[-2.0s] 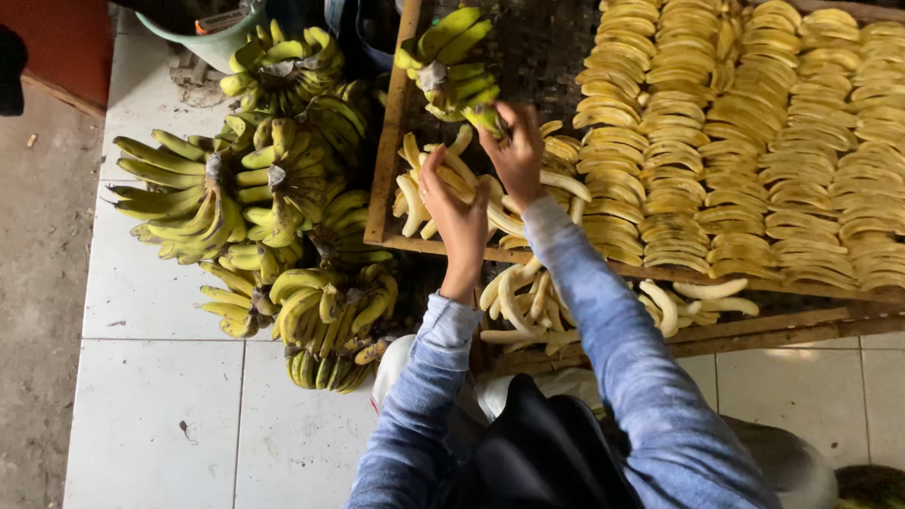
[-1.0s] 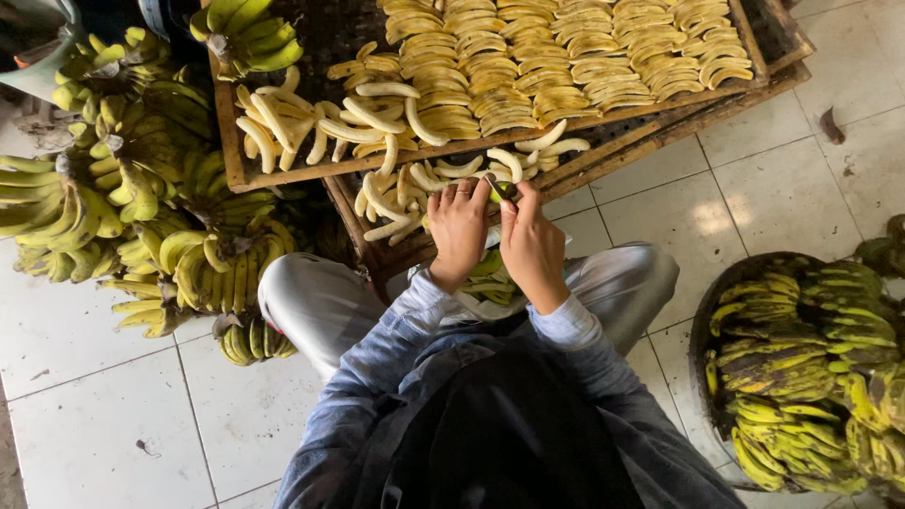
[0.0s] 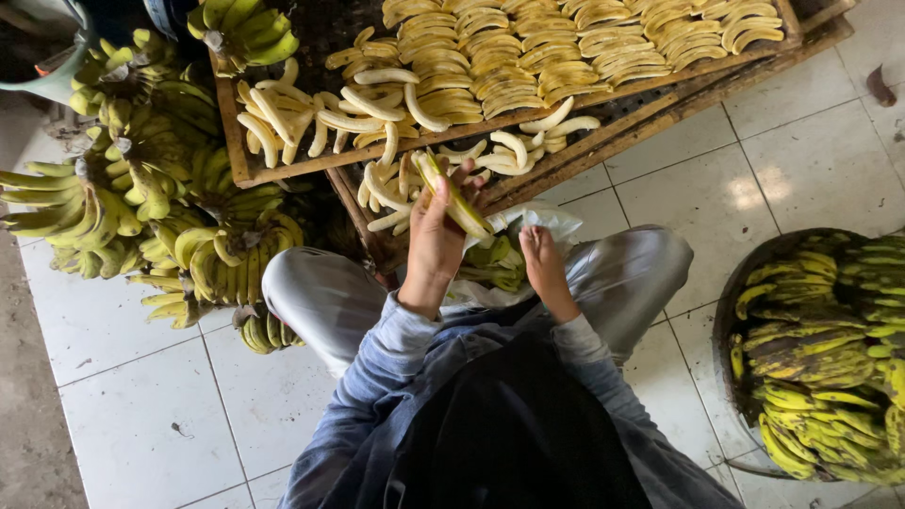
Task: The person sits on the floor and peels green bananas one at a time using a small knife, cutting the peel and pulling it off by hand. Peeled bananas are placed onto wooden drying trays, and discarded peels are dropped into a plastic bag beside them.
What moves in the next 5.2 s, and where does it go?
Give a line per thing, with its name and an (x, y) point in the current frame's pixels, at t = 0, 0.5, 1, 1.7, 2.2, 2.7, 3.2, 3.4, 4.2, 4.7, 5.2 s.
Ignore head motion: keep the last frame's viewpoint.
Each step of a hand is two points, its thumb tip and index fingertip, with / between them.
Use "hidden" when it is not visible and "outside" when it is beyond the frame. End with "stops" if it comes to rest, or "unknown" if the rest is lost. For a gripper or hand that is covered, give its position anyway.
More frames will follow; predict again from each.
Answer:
small knife with teal handle: (533, 229) (527, 219) (519, 209) (538, 208) (608, 233) (518, 245) (484, 256) (484, 257) hidden hidden (461, 68)
single banana: (452, 198) (475, 196) (481, 197) (503, 200) (475, 212) (432, 209) (433, 206) (432, 207) (432, 221) (432, 196) (386, 125)
wide piece of banana peel: hidden hidden hidden (513, 203) (578, 207) hidden hidden hidden hidden hidden hidden
left hand: (438, 178)/(452, 157) (451, 187)/(480, 172) (467, 191)/(470, 188) (493, 218)/(486, 199) (473, 206)/(462, 176) (390, 186)/(394, 164) (387, 185)/(391, 160) (387, 186)/(391, 162) (391, 193)/(400, 176) (412, 170)/(421, 160) (388, 107)/(385, 93)
right hand: (520, 233)/(521, 233) (512, 210)/(514, 214) (493, 218)/(500, 204) (526, 191)/(520, 200) (623, 200)/(601, 205) (503, 240)/(504, 222) (489, 264)/(481, 231) (489, 266)/(480, 235) (461, 240)/(450, 206) (439, 186)/(422, 155) (380, 54)/(382, 36)

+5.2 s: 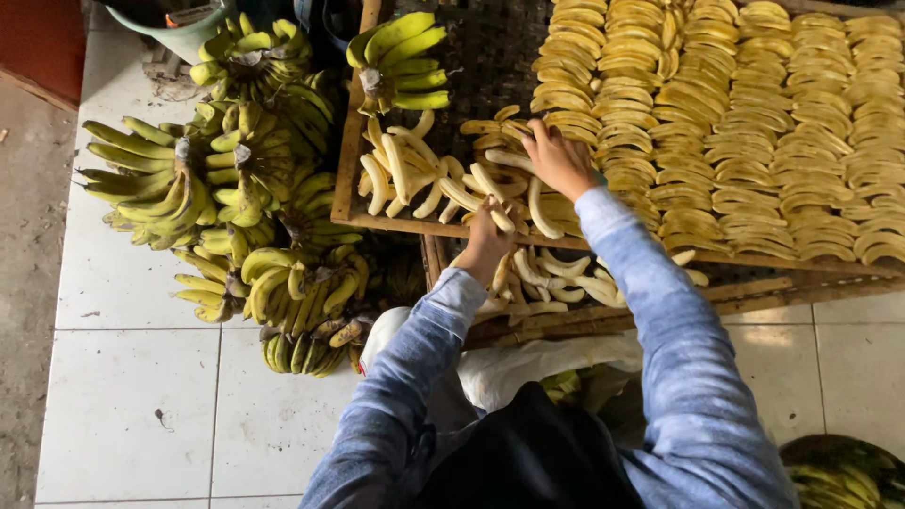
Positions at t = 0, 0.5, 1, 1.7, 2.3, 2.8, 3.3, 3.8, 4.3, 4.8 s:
small knife with teal handle: (594, 175) (434, 55) (438, 12) (450, 52) (460, 88) (445, 83) (610, 227) (606, 273) (620, 268) (631, 262)
bunch of green bananas: (399, 62) (401, 68) (403, 76) (415, 64) (458, 141) (454, 135) (546, 214) (549, 259) (564, 253) (571, 246)
banana crown stem: (371, 82) (366, 83) (366, 93) hidden hidden hidden (603, 247) (595, 289) (609, 291) (622, 293)
left hand: (503, 181)/(502, 164) (460, 185)/(445, 169) (416, 174)/(408, 168) (399, 172)/(390, 164) (423, 157)/(427, 147) (404, 150)/(408, 143) (449, 188)/(525, 175) (509, 231)/(507, 219) (544, 242)/(532, 216) (586, 300)/(594, 248)
right hand: (518, 133)/(527, 116) (404, 71)/(439, 42) (394, 25)/(425, 9) (367, 83)/(391, 57) (422, 92)/(459, 96) (415, 109)/(444, 112) (605, 212)/(587, 188) (564, 252)/(571, 240) (586, 244)/(596, 209) (593, 259)/(604, 234)

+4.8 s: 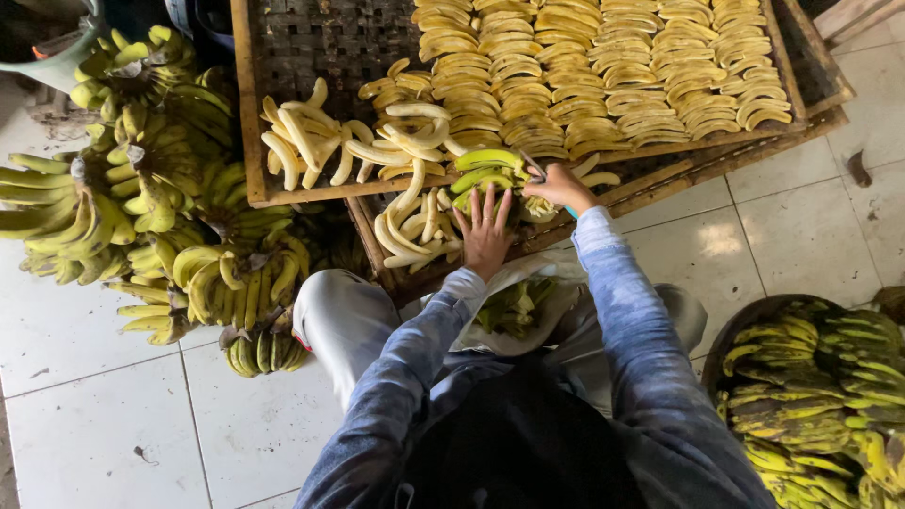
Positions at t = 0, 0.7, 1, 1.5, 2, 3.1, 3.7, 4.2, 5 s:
small knife with teal handle: (549, 184) (552, 222) (554, 223) (540, 240) (524, 261) (585, 276) (542, 273) (589, 289) (593, 313)
single banana: hidden hidden hidden hidden (492, 227) (444, 275) (451, 277) (429, 270) (416, 291)
banana crown stem: (537, 206) (529, 217) (532, 231) (530, 296) hidden hidden hidden hidden hidden
left hand: (521, 232)/(512, 179) (492, 216)/(508, 177) (492, 221)/(509, 178) (495, 202)/(479, 161) (478, 201)/(488, 197) (454, 278)/(436, 258) (458, 279)/(446, 257) (445, 265)/(420, 253) (439, 274)/(426, 259)
right hand: (513, 189)/(520, 166) (519, 199)/(529, 173) (519, 223)/(522, 204) (528, 311)/(522, 275) (524, 263)/(536, 229) (567, 255)/(582, 249) (519, 262)/(524, 262) (557, 263)/(588, 246) (572, 303)/(573, 308)

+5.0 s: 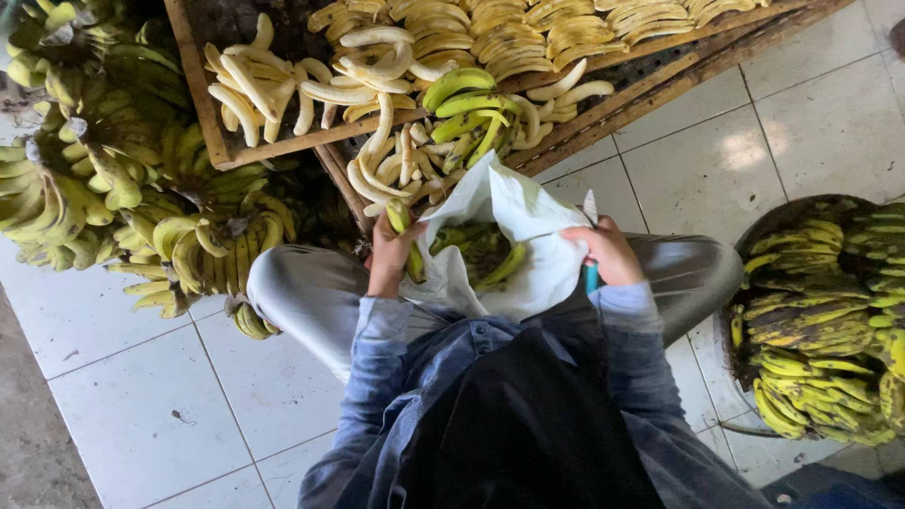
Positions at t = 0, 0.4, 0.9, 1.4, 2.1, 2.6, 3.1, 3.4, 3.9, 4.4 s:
small knife with teal handle: (591, 240) (607, 187) (572, 212) (521, 250) (518, 249) (480, 269) (569, 236) (561, 239) (548, 242) (535, 248)
single banana: (406, 239) (389, 201) (460, 287) (445, 199) (461, 220) (469, 227) (463, 226) (492, 225) (501, 233) (489, 228)
left hand: (428, 218)/(412, 204) (403, 205)/(380, 192) (456, 310)/(457, 286) (423, 181)/(426, 173) (442, 204)/(445, 196) (465, 218)/(495, 168) (475, 214)/(470, 190) (497, 232)/(492, 206) (510, 244)/(508, 214) (494, 236)/(496, 203)
right hand: (568, 232)/(571, 237) (584, 207)/(612, 173) (501, 165)/(505, 139) (524, 256)/(529, 217) (514, 251)/(520, 223) (487, 277)/(481, 253) (576, 245)/(571, 221) (498, 234)/(503, 206) (502, 237)/(513, 221) (494, 236)/(504, 216)

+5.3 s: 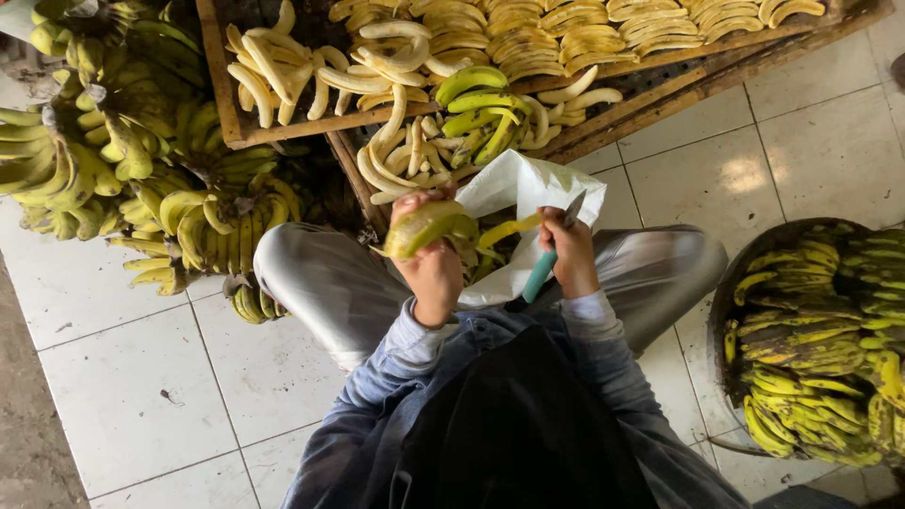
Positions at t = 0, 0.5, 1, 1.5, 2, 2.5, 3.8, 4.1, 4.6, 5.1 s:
small knife with teal handle: (553, 247) (528, 233) (582, 268) (517, 241) (521, 255) hidden (542, 227) (586, 228) (569, 240) (555, 250)
single banana: (430, 225) (486, 211) (432, 191) (457, 200) (458, 200) (473, 214) (467, 185) (459, 203) (479, 219) (417, 185)
wide piece of banana peel: hidden hidden hidden hidden hidden hidden (509, 196) (546, 199) hidden hidden
left hand: (435, 247)/(419, 202) (495, 218)/(480, 186) (412, 184)/(404, 156) (428, 196)/(436, 185) (424, 194)/(443, 181) (449, 196)/(464, 186) (485, 211)/(476, 169) (454, 197)/(448, 160) (481, 215)/(480, 171) (397, 158)/(398, 148)
right hand: (549, 211)/(541, 212) (495, 224)/(503, 197) (550, 243)/(559, 241) (479, 246)/(492, 213) (485, 248)/(488, 225) (542, 191)/(539, 184) (532, 192)/(526, 193) (572, 197)/(564, 199) (495, 209)/(487, 190) (518, 248)/(508, 244)

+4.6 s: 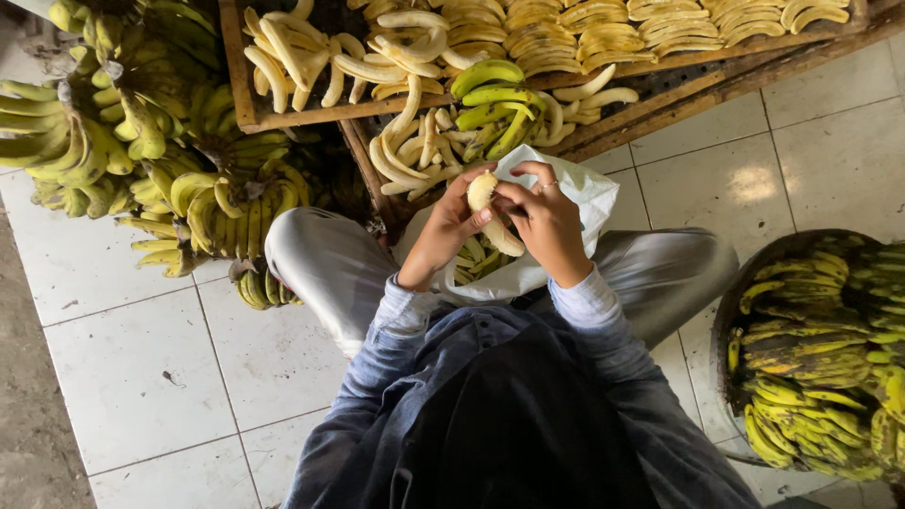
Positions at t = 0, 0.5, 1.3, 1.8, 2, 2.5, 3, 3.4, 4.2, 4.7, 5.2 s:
small knife with teal handle: (579, 239) (564, 249) (560, 91) (551, 122) (547, 137) (567, 187) (582, 209) (579, 234) (566, 220) (565, 189) (540, 189)
single banana: (489, 213) (428, 177) hidden hidden hidden hidden hidden hidden hidden hidden hidden
single banana: (485, 71) (485, 71) (482, 76) (478, 80) (472, 107) (510, 176) (526, 199) (509, 217) (463, 189) (474, 185) (486, 194)
left hand: (492, 209)/(492, 165) (409, 149)/(411, 139) (472, 146)/(460, 121) (476, 136)/(453, 115) (475, 126)/(459, 107) (512, 192)/(507, 154) (515, 208)/(505, 174) (505, 210)/(525, 198) (451, 189)/(444, 164) (472, 178)/(477, 148) (442, 161)/(482, 161)
right hand: (506, 203)/(499, 184) (527, 245)/(517, 240) (495, 64)/(512, 55) (496, 85)/(512, 67) (505, 127)/(505, 124) (517, 198)/(526, 157) (526, 205)/(543, 184) (566, 190)/(551, 205) (641, 180)/(601, 155) (527, 208)/(539, 181) (511, 197)/(509, 200)

